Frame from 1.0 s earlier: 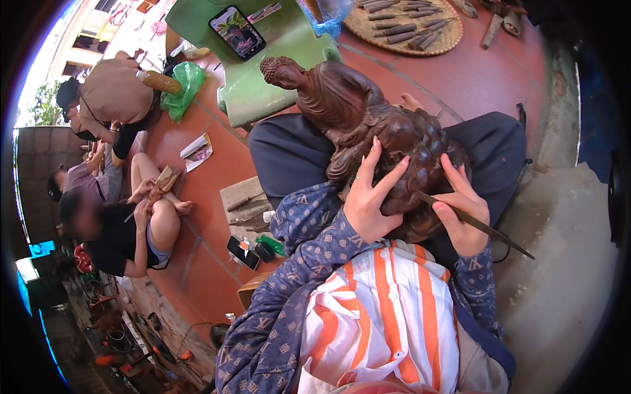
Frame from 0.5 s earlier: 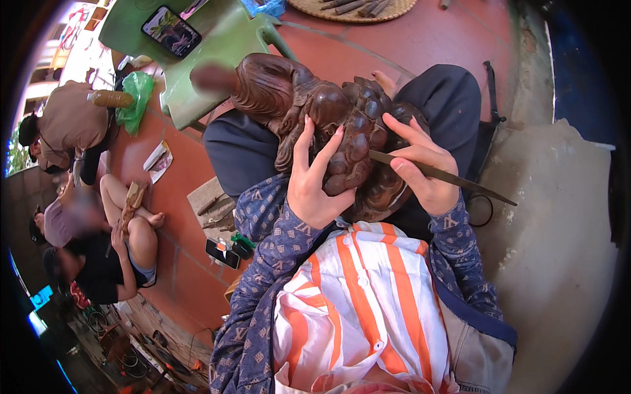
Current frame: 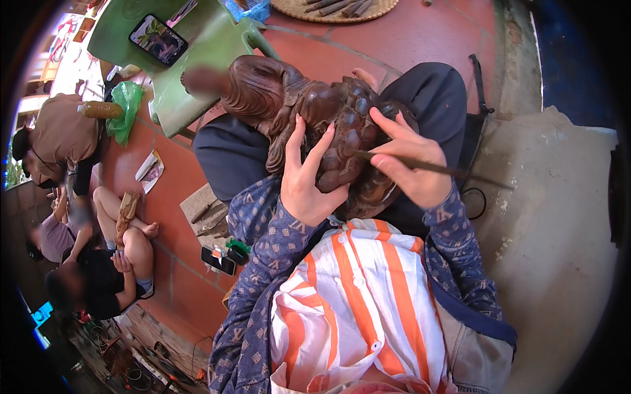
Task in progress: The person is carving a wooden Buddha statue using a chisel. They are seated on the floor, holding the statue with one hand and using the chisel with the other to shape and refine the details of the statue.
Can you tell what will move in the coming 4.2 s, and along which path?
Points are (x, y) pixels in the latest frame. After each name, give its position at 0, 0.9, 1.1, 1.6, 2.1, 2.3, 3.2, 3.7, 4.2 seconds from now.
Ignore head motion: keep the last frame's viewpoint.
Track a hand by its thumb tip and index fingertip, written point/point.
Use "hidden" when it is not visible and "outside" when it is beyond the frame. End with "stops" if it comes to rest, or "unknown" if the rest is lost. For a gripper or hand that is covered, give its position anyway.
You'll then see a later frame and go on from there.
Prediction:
long flat metal chisel: (432, 168) (435, 159) (433, 160) (427, 160) (433, 154) (427, 154) (432, 141) (433, 135) (432, 144)
right hand: (375, 162)/(371, 155) (383, 159)/(379, 154) (384, 158)/(380, 152) (380, 156)/(378, 154) (386, 151)/(383, 150) (384, 152)/(380, 148) (385, 148)/(381, 143) (386, 142)/(382, 139) (384, 152)/(381, 147)

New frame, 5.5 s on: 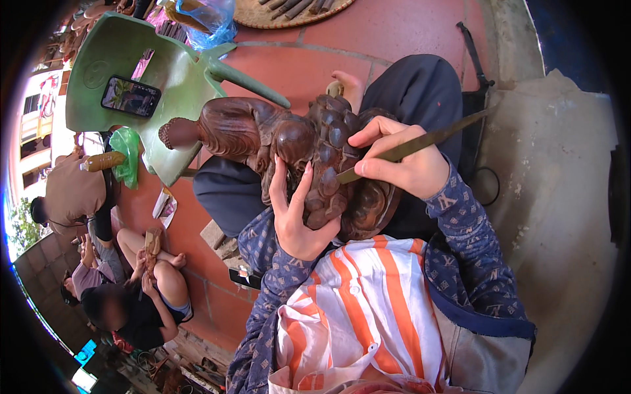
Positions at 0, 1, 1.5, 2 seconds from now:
long flat metal chisel: (414, 146) (417, 151) (420, 151) (449, 163)
left hand: (329, 214)/(310, 164) (333, 211)/(312, 164) (333, 211)/(314, 163) (333, 207)/(298, 158)
right hand: (362, 172)/(360, 165) (363, 174)/(360, 169) (367, 174)/(363, 170) (382, 164)/(381, 162)

